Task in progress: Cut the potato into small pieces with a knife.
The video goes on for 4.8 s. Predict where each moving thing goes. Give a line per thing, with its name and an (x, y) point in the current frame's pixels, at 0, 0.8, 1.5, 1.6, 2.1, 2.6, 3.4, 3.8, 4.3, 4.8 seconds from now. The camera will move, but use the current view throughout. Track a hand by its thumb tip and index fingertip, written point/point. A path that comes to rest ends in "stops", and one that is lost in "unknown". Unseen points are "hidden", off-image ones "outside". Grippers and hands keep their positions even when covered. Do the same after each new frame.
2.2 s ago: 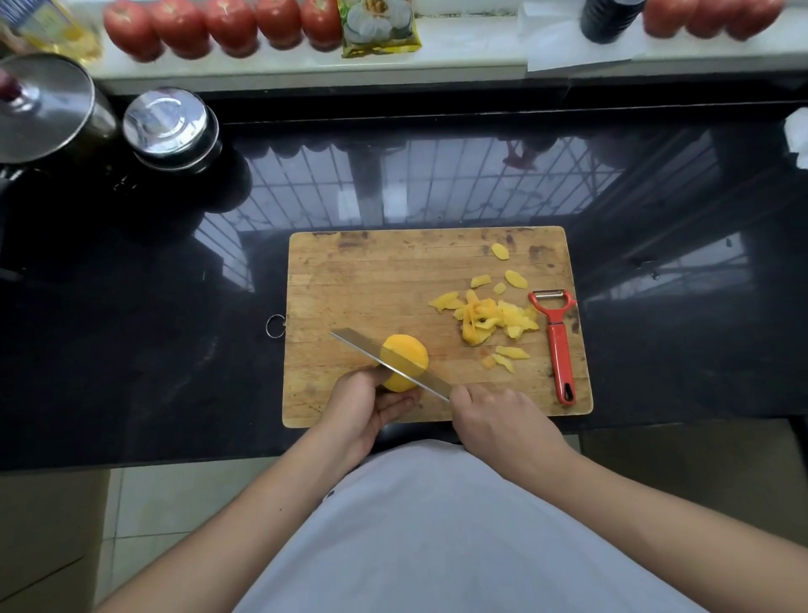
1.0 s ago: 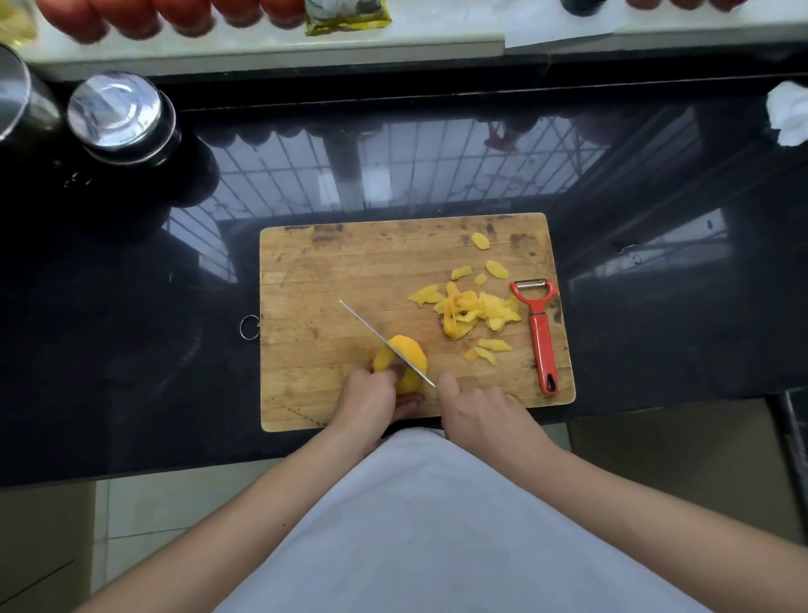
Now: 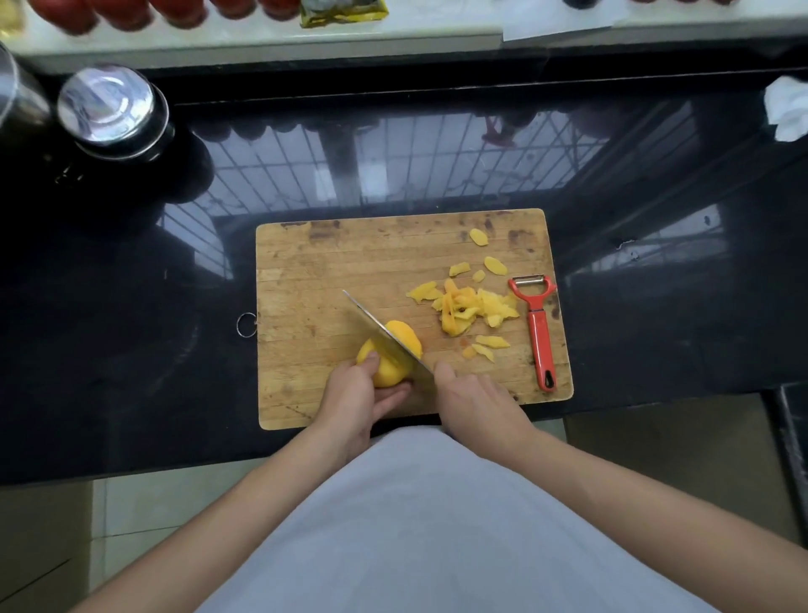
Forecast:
steel kitchen cleaver: (394, 341) (398, 332) (391, 332) (388, 337) (377, 380) (375, 383) (371, 381) (365, 377) (358, 350) (385, 302)
peeled yellow potato: (389, 355) (380, 361) (369, 382) (368, 382) (375, 378) (379, 371) (379, 368) (379, 366) (375, 378) (367, 378)
large yellow potato slice: hidden (408, 331) (400, 334) (392, 336) (421, 330) stops
left hand: (377, 355)/(383, 359) (367, 388)/(369, 352) (358, 379)/(363, 383) (357, 381)/(362, 379) (364, 376)/(362, 378) (379, 375)/(375, 358) (364, 391)/(371, 369) (365, 385)/(369, 370) (368, 374)/(361, 372) (377, 372)/(347, 353)
right hand: (452, 390)/(447, 390) (446, 373)/(447, 379) (445, 373)/(444, 381) (448, 382)/(448, 388) (472, 436)/(464, 430) (474, 432)/(464, 419) (454, 403)/(452, 412) (445, 403)/(445, 412) (428, 376)/(422, 381) (428, 347)/(437, 372)

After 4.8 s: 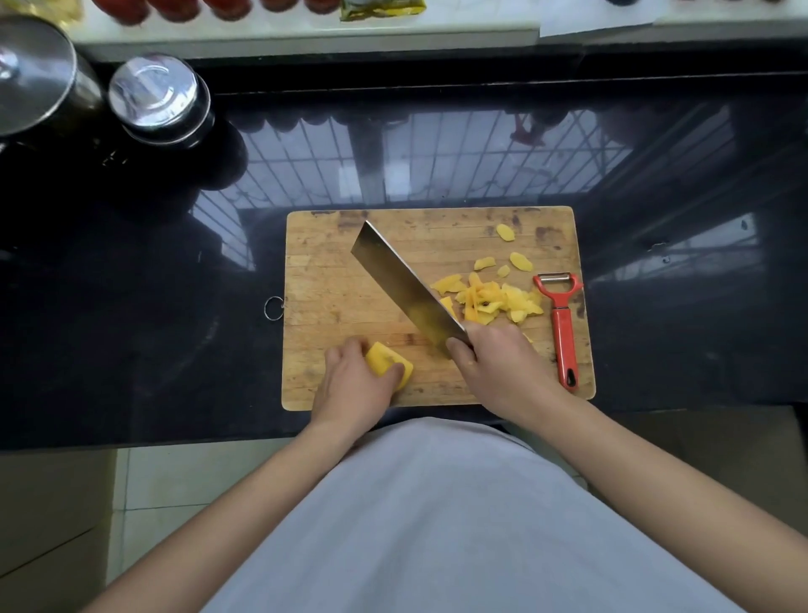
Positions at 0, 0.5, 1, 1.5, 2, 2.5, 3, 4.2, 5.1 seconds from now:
steel kitchen cleaver: (412, 289) (423, 308) (412, 304) (400, 345) (405, 356) (398, 346) (406, 340) (379, 366) (378, 360)
peeled yellow potato: (389, 365) (394, 356) (368, 342) (382, 351) (381, 349) (380, 346) (378, 351) (363, 353) (361, 342)
left hand: (399, 360)/(369, 340) (395, 353)/(385, 332) (379, 345)/(360, 330) (387, 361)/(377, 357) (387, 356)/(378, 357) (385, 358)/(376, 361) (384, 359)/(375, 365) (361, 357)/(375, 370) (359, 342)/(371, 359)
right hand: (452, 336)/(460, 361) (458, 351)/(461, 366) (448, 350)/(452, 365) (452, 391)/(459, 400) (474, 415)/(476, 418) (460, 387)/(465, 396) (457, 381)/(460, 394) (457, 419)/(453, 412) (447, 401)/(453, 405)

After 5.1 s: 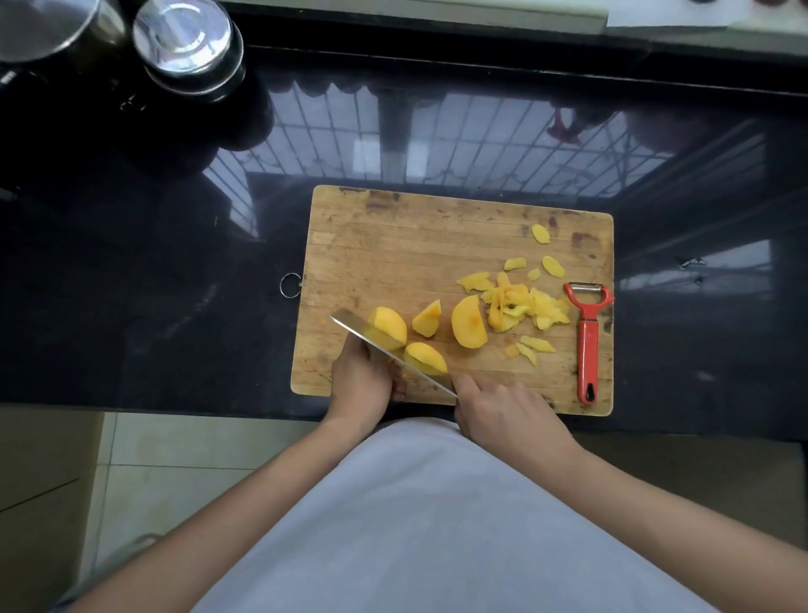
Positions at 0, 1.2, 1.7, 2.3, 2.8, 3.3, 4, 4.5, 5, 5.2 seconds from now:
steel kitchen cleaver: (398, 354) (396, 321) (415, 310) (437, 314) (450, 322) (418, 330) (411, 329) (398, 359) stops
peeled yellow potato: (384, 334) (387, 326) (369, 340) (372, 346) (372, 346) (367, 339) (373, 358) (392, 349) stops
yellow potato wedge: (425, 358) (417, 332) hidden hidden (414, 291) stops
yellow potato wedge: hidden (397, 310) (404, 298) (426, 274) (433, 276) stops
left hand: (380, 332)/(389, 351) (383, 319)/(392, 340) (340, 327)/(341, 347) (422, 277)/(423, 260) (289, 289)/(295, 285) (368, 360)/(363, 324) (360, 350)/(373, 366) (383, 346)/(406, 354) (382, 346)/(398, 361) (375, 348)/(394, 371)
right hand: (466, 404)/(473, 409) (450, 364)/(455, 371) (459, 353)/(461, 367) (490, 340)/(472, 320) (494, 376)/(487, 387) (453, 380)/(446, 394) (453, 377)/(445, 379) (477, 426)/(478, 422) (463, 388)/(469, 399) (465, 390)/(468, 400)

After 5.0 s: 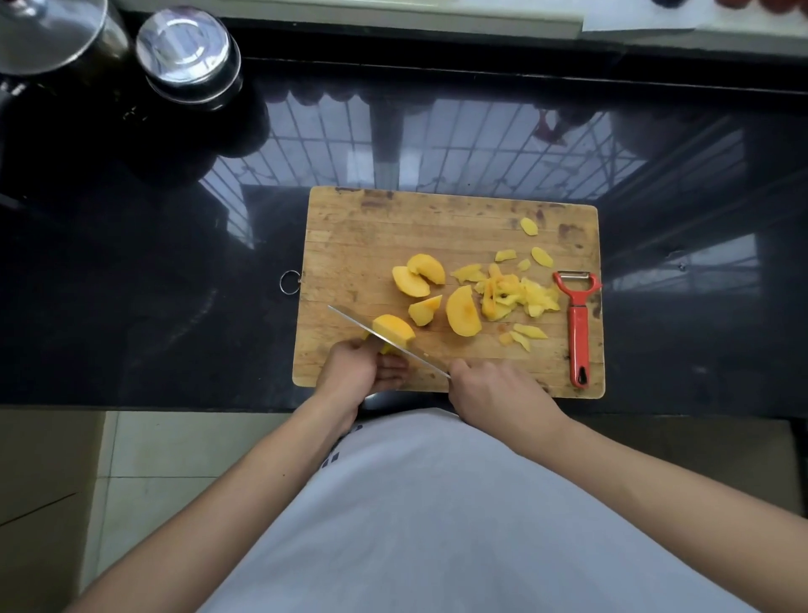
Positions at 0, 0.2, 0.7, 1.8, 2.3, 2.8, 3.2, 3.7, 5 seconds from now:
steel kitchen cleaver: (394, 344) (395, 343) (387, 335) (427, 303) (418, 300) (387, 329) (384, 341) (393, 337) (393, 321)
peeled yellow potato: (390, 335) (391, 335) (388, 340) (373, 369) (342, 329) (367, 346) (368, 340) (371, 342) (376, 358)
left hand: (381, 336)/(396, 352) (374, 339)/(393, 362) (377, 335)/(390, 366) (372, 373)/(392, 324) (335, 310)/(336, 315) (356, 358)/(350, 357) (366, 347)/(357, 343) (366, 349)/(359, 347) (365, 352)/(367, 352)
right hand: (459, 372)/(465, 381) (461, 375)/(465, 383) (453, 363)/(451, 370) (460, 351)/(460, 368) (448, 346)/(447, 359) (440, 373)/(449, 386) (446, 377)/(450, 388) (443, 377)/(450, 389) (435, 363)/(446, 381)

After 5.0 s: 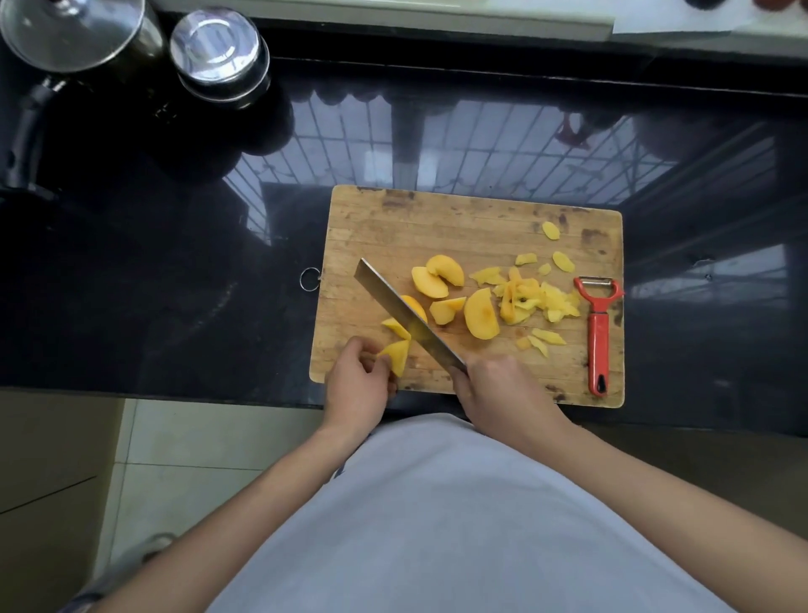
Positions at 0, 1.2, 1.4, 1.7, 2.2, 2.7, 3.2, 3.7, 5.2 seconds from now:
steel kitchen cleaver: (412, 321) (415, 342) (427, 332) (421, 335) (419, 332) (396, 339) (398, 338) (413, 328) (402, 318)
peeled yellow potato: (394, 358) (394, 358) (396, 362) (372, 355) (378, 339) (376, 337) (376, 338) (384, 345) (390, 348)
left hand: (383, 351)/(384, 351) (388, 364)/(386, 347) (387, 370)/(400, 342) (369, 364)/(357, 362) (379, 335)/(369, 337) (372, 342)/(367, 341) (374, 337)/(367, 338) (368, 365)/(366, 344) (378, 365)/(387, 344)
right hand: (453, 365)/(464, 383) (459, 383)/(468, 401) (469, 380)/(473, 397) (463, 382)/(466, 397) (460, 380)/(466, 396) (448, 390)/(451, 400) (448, 394)/(449, 405) (449, 379)/(454, 396) (440, 368)/(447, 391)

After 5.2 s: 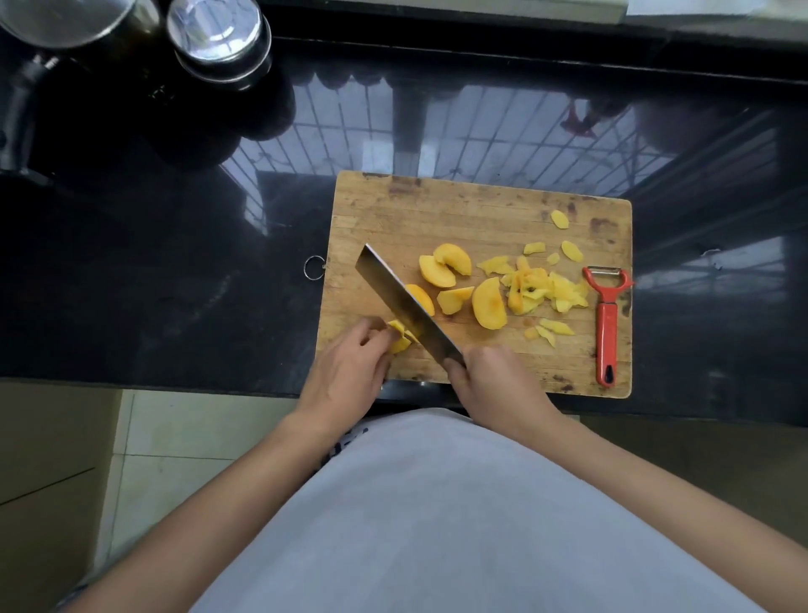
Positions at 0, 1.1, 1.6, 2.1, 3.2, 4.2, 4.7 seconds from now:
steel kitchen cleaver: (410, 307) (396, 349) (395, 352) (389, 339) (439, 352) (536, 319) (416, 353)
peeled yellow potato: (396, 337) (389, 357) (393, 355) (378, 357) (408, 313) (303, 270) (383, 297)
left hand: (385, 355)/(393, 334) (374, 352)/(369, 355) (378, 351)/(378, 343) (361, 351)/(367, 353) (413, 320)/(431, 317) (330, 279)/(334, 269) (392, 318)/(401, 315)
right hand: (449, 358)/(456, 381) (454, 388)/(462, 399) (470, 388)/(469, 398) (441, 366)/(444, 372) (498, 380)/(494, 363) (567, 380)/(554, 377) (501, 404)/(482, 350)

